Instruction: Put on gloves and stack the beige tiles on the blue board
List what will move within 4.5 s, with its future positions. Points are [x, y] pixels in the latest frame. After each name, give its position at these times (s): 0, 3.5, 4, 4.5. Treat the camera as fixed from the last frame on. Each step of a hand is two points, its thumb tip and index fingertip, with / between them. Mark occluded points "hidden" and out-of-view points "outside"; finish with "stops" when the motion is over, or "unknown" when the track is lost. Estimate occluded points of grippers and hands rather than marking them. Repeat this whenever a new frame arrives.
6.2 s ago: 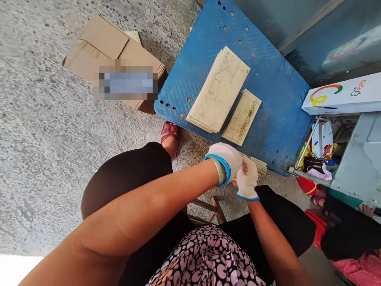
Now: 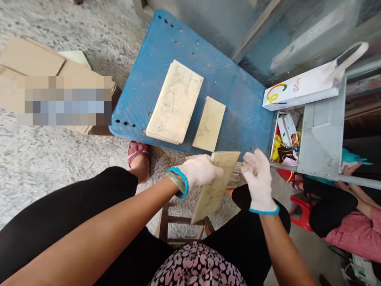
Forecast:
beige tile: [215, 186] [208, 121] stops
beige tile: hidden [195, 180] [211, 192] [214, 171]
left hand: [221, 178]/[218, 173] [193, 203]/[200, 195] [218, 181]/[217, 183] [212, 150]/[212, 151]
right hand: [240, 172]/[249, 156] [207, 185]/[204, 186] [235, 170]/[229, 165] [202, 178]/[224, 158]

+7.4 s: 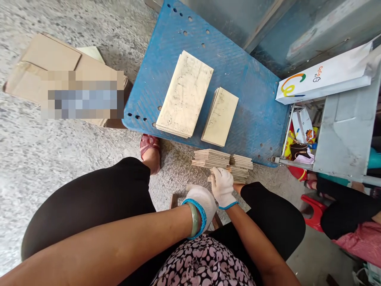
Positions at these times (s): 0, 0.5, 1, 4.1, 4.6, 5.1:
beige tile: hidden [203, 171] hidden [215, 119] [215, 119] [215, 115]
right hand: [213, 176]/[212, 169] [211, 179]/[209, 176] [221, 182]/[216, 183] [210, 97]/[236, 96] [211, 98]/[235, 98] [222, 114]/[232, 108]

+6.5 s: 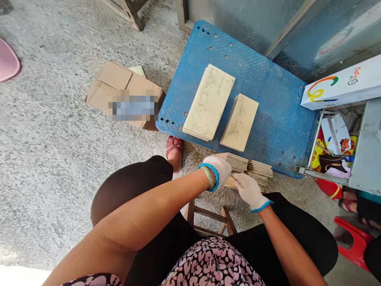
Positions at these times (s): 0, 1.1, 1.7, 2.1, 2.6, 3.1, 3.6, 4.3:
beige tile: [231, 180] [243, 151] [252, 130] [244, 122] [241, 122] stops
left hand: [222, 178]/[222, 174] [243, 139]/[239, 148] [247, 166]/[239, 156] [239, 181]/[232, 181] [232, 184]/[231, 179] [221, 172]/[221, 168] [223, 178]/[224, 165] [223, 177]/[229, 164]
right hand: [236, 181]/[230, 178] [234, 159]/[251, 144] [241, 131]/[255, 127] [231, 123]/[250, 122] [227, 124]/[248, 122] [231, 120]/[250, 121] [261, 195]/[263, 184] [241, 205]/[242, 196]

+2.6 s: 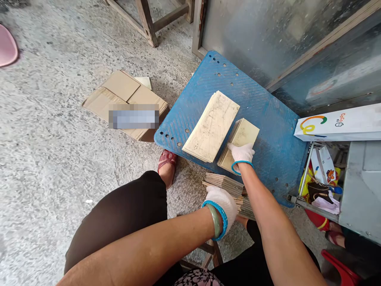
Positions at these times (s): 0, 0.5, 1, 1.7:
left hand: [226, 211]/[225, 205] [218, 199]/[219, 194] [219, 204]/[221, 190] [218, 202]/[225, 187]
right hand: [228, 146]/[248, 146] [233, 143]/[249, 146] [257, 229]/[259, 215] [235, 238]/[236, 226]

